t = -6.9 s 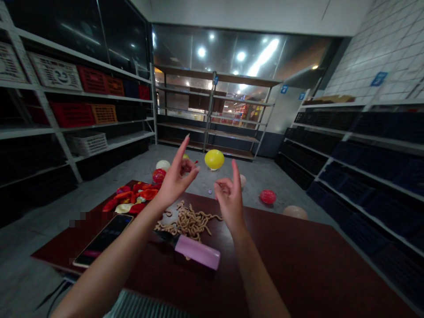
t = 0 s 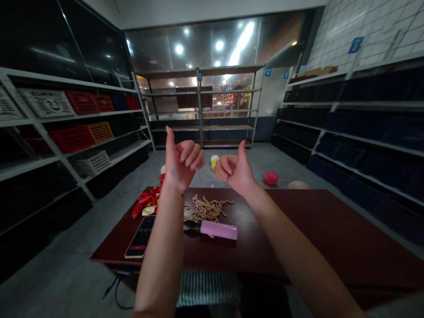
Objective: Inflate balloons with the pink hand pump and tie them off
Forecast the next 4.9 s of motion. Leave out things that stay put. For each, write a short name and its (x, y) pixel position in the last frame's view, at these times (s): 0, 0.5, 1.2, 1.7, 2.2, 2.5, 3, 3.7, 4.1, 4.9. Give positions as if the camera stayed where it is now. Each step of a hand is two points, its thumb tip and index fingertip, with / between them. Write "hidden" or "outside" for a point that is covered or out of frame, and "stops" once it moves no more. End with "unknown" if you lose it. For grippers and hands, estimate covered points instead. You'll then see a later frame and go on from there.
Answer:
pink hand pump: (215, 230) (215, 230) (215, 230) (215, 230) (226, 202) (227, 205) (230, 201) (229, 204) (232, 200) (232, 200)
yellow balloon: (175, 206) (175, 206) (175, 206) (177, 206) (184, 195) (216, 202) (214, 200) (213, 196) (221, 196) (217, 193)
left hand: (168, 127)/(179, 159) (181, 128)/(187, 162) (177, 192)/(179, 188) (174, 209)/(176, 202) (179, 188)/(179, 189) (214, 191)/(214, 195) (213, 194)/(213, 188) (209, 193)/(209, 192) (218, 196)/(224, 206) (222, 201)/(222, 198)
right hand: (244, 138)/(232, 172) (255, 125)/(241, 158) (211, 209)/(215, 213) (214, 234)/(211, 224) (229, 198)/(220, 202) (229, 198)/(221, 203) (234, 195)/(221, 195) (232, 199)/(219, 199) (237, 194)/(224, 192) (241, 195)/(221, 193)

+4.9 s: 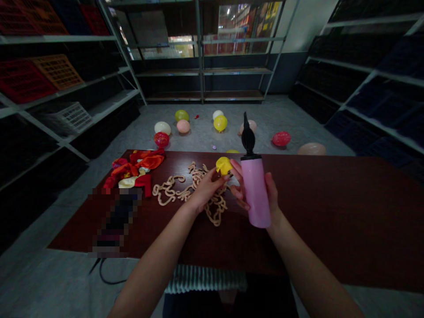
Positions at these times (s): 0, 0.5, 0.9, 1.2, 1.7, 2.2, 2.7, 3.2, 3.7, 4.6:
pink hand pump: (254, 183) (253, 180) (239, 195) (230, 207) (230, 207) (231, 206) (232, 206) (220, 212) (214, 197) (219, 188)
yellow balloon: (224, 165) (218, 167) (170, 155) (181, 155) (188, 156) (190, 157) (191, 157) (173, 169) (150, 174) (136, 183)
left hand: (231, 176)/(230, 171) (211, 167)/(215, 169) (171, 154)/(175, 148) (178, 154)/(183, 150) (186, 152)/(190, 152) (196, 155)/(199, 156) (198, 158)/(202, 155) (181, 156)/(187, 165) (162, 158)/(163, 156) (142, 160)/(148, 175)
right hand: (269, 171)/(230, 165) (261, 167)/(234, 164) (242, 183)/(218, 183) (227, 196)/(211, 202) (224, 196)/(210, 200) (227, 192)/(212, 200) (224, 194)/(214, 200) (214, 221)/(205, 202) (221, 215)/(213, 190) (233, 197)/(233, 186)

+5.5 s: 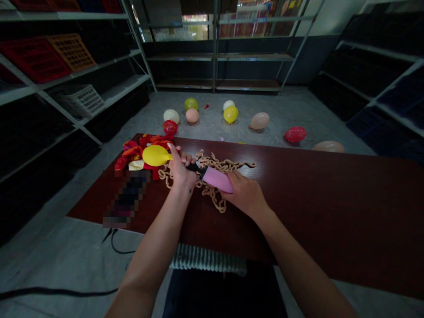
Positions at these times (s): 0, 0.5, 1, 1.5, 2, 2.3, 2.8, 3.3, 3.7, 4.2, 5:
pink hand pump: (214, 178) (217, 176) (225, 175) (217, 178) (218, 175) (217, 175) (229, 172) (220, 176) (217, 173) (234, 168) (221, 175)
yellow balloon: (156, 155) (135, 161) (136, 165) (160, 154) (162, 167) (163, 167) (134, 158) (156, 153) (150, 158) (130, 162) (150, 154)
left hand: (168, 143)/(179, 150) (155, 145)/(157, 143) (138, 143)/(153, 154) (170, 141)/(181, 158) (174, 146)/(189, 149) (171, 143)/(178, 162) (153, 142)/(159, 159) (180, 144)/(183, 163) (173, 144)/(176, 161) (152, 144)/(156, 160) (175, 143)/(180, 163)
right hand: (223, 189)/(224, 175) (229, 185)/(232, 172) (238, 183)/(239, 173) (225, 188)/(230, 177) (226, 183)/(231, 172) (225, 182)/(231, 170) (243, 177)/(247, 168) (225, 185)/(233, 174) (224, 181)/(230, 168) (248, 171)/(252, 162) (226, 182)/(235, 175)

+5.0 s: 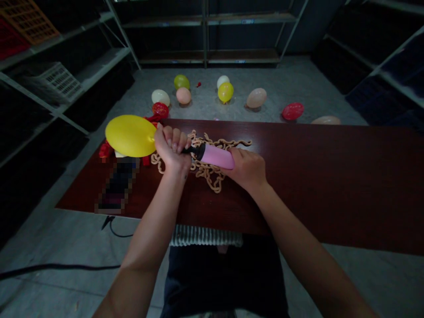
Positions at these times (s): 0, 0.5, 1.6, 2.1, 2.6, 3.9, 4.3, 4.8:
pink hand pump: (214, 155) (210, 153) (229, 147) (214, 153) (213, 152) (225, 149) (214, 152) (210, 151)
yellow balloon: (131, 136) (125, 140) (114, 149) (129, 141) (117, 141) (120, 148) (125, 148) (112, 146)
left hand: (159, 121)/(167, 144) (152, 119)/(163, 144) (135, 128)/(142, 144) (158, 125)/(167, 146) (150, 126)/(161, 145) (145, 129)/(152, 146) (158, 129)/(168, 148) (147, 127)/(157, 147)
right hand: (220, 163)/(230, 154) (219, 160)/(227, 147) (245, 149)/(248, 140) (221, 158)/(229, 147) (223, 156)/(230, 146) (239, 149)/(242, 143) (222, 157)/(228, 147) (224, 155)/(228, 144)

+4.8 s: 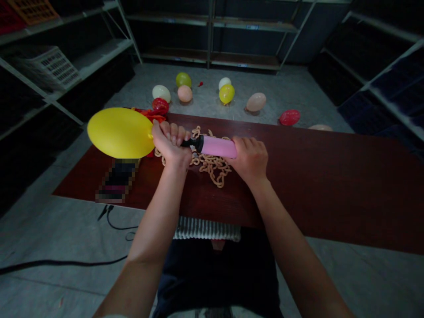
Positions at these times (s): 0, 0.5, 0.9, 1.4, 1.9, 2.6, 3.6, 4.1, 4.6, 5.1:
pink hand pump: (215, 147) (238, 143) (243, 142) (225, 148) (218, 149) (237, 143) (218, 149) (220, 147) (242, 143) (238, 144)
yellow balloon: (121, 133) (107, 136) (120, 137) (132, 132) (127, 132) (111, 134) (134, 133) (123, 132) (106, 135) (117, 136)
left hand: (157, 118)/(165, 138) (141, 119)/(148, 136) (143, 121)/(150, 136) (160, 119)/(167, 138) (163, 119)/(171, 139) (143, 121)/(148, 137) (165, 121)/(172, 139) (158, 121)/(167, 139) (140, 121)/(147, 137) (146, 121)/(153, 136)
right hand: (227, 151)/(232, 141) (254, 146)/(257, 136) (259, 145)/(261, 137) (235, 155)/(241, 146) (228, 154)/(234, 144) (253, 147)/(256, 136) (230, 153)/(236, 146) (233, 150)/(238, 144) (261, 143)/(262, 135) (253, 147)/(256, 140)

